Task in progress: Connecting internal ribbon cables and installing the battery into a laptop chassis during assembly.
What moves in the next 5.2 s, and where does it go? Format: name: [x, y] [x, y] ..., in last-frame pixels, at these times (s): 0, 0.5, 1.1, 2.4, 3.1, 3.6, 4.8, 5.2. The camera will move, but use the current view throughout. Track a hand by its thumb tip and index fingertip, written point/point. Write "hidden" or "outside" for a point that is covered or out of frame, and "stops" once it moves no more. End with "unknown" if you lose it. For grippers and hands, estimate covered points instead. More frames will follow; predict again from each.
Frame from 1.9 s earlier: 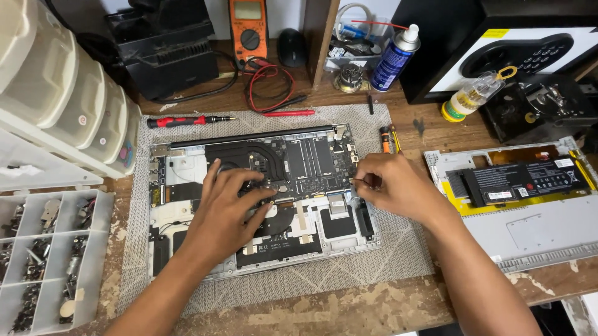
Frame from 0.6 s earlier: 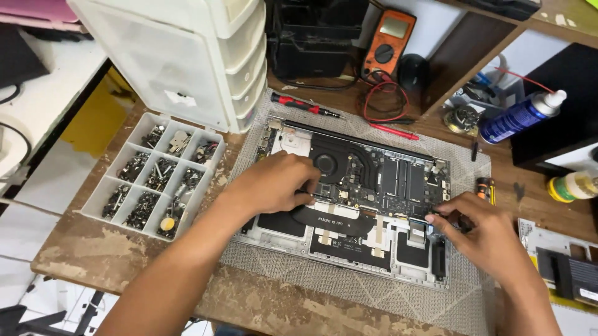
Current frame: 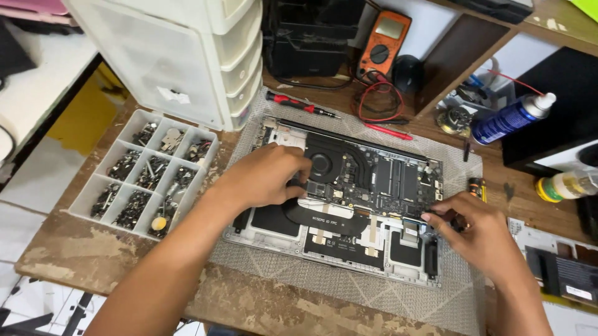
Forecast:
thin black speaker wire with white plug: [427, 222] [441, 220] [446, 228] [439, 228] [440, 230] [436, 232] hidden hidden
left hand: [302, 198]/[299, 186] [348, 221]/[349, 216] [401, 233]/[414, 212] [402, 235]/[398, 236] [402, 229]/[393, 229] [398, 224]/[393, 224] [398, 219]/[398, 216] [398, 221]/[398, 216]
right hand: [427, 222]/[432, 211] [448, 215]/[448, 208] [457, 233]/[445, 226] [448, 232]/[434, 223] [447, 229]/[438, 203] [444, 230]/[436, 222] [409, 233]/[415, 232] [413, 223]/[417, 222]

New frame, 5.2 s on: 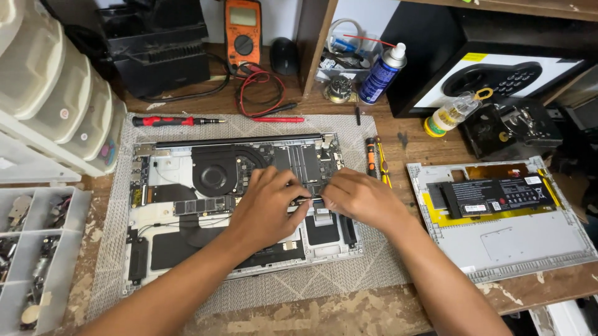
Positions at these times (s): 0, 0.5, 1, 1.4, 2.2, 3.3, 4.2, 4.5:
left hand: [305, 206]/[305, 201] [307, 219]/[308, 207] [309, 212]/[309, 206] [311, 214]/[308, 203] [309, 213]/[307, 205] [306, 214]/[304, 210] [308, 216]/[306, 211] [313, 214]/[306, 209]
right hand: [324, 202]/[327, 199] [338, 218]/[339, 221] [339, 217]/[333, 211] [335, 224]/[330, 212] [335, 188]/[334, 190] [322, 210]/[324, 209] [338, 208]/[332, 210] [338, 213]/[324, 202]

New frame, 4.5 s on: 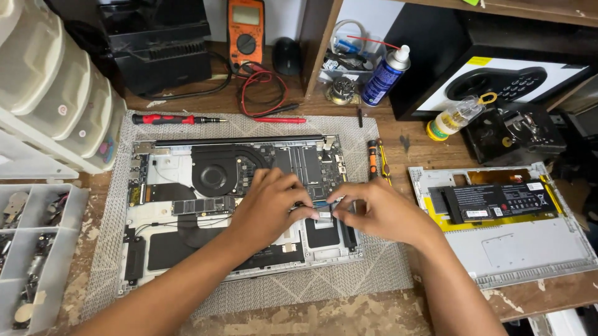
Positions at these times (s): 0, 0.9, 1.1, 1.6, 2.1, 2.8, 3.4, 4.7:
left hand: [314, 216]/[306, 211] [309, 219]/[305, 217] [307, 220]/[303, 219] [307, 214]/[307, 217] [309, 213]/[304, 216] [312, 205]/[308, 208] stops
right hand: [339, 216]/[325, 204] [336, 214]/[323, 201] [332, 210]/[322, 204] [331, 212]/[322, 209] [335, 217]/[331, 207] [336, 206]/[334, 201] stops

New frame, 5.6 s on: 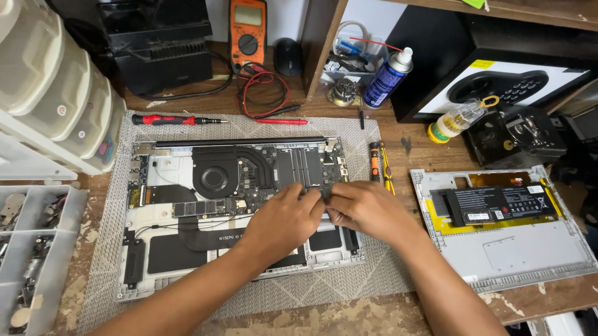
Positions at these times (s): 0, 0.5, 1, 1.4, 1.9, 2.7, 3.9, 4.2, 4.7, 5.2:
left hand: [309, 210]/[314, 208] [311, 215]/[313, 210] [308, 217]/[317, 207] [308, 216]/[325, 199] [305, 216]/[322, 208] [323, 221]/[337, 211] [320, 219]/[339, 208] [318, 216]/[335, 209] [318, 217]/[336, 209] [319, 215]/[342, 207]
right hand: [334, 214]/[338, 215] [338, 210]/[339, 215] [363, 202]/[352, 198] [358, 198]/[355, 204] [349, 201]/[341, 200] [353, 200]/[344, 198] [356, 198]/[349, 192] [356, 204]/[352, 201] [349, 206]/[347, 202] [353, 204]/[354, 201]

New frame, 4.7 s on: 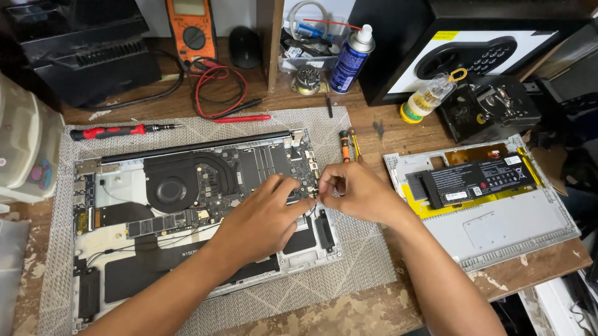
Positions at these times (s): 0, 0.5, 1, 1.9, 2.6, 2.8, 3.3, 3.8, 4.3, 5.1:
left hand: [290, 217]/[308, 206] [291, 213]/[314, 203] [289, 213]/[313, 197] [286, 215]/[304, 196] [284, 215]/[306, 199] [284, 215]/[306, 203] [290, 216]/[310, 208] [292, 215]/[311, 205] [292, 217]/[308, 208] [290, 212]/[309, 193]
right hand: [320, 202]/[318, 197] [325, 199]/[325, 195] [329, 196]/[324, 190] [327, 185]/[319, 178] [320, 194]/[309, 190] [322, 192]/[313, 190] [321, 191]/[314, 188] [321, 194]/[316, 189] [326, 191]/[315, 189] [333, 196]/[317, 195]

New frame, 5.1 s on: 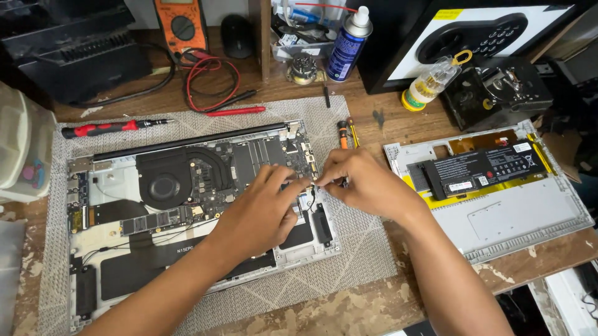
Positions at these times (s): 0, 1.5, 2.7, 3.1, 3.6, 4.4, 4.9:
left hand: [286, 207]/[305, 187] [295, 204]/[306, 191] [308, 184]/[309, 184] [307, 186]/[309, 185] [307, 184]/[308, 183] stops
right hand: [329, 190]/[312, 188] [322, 180]/[316, 175] [323, 184]/[319, 181] stops

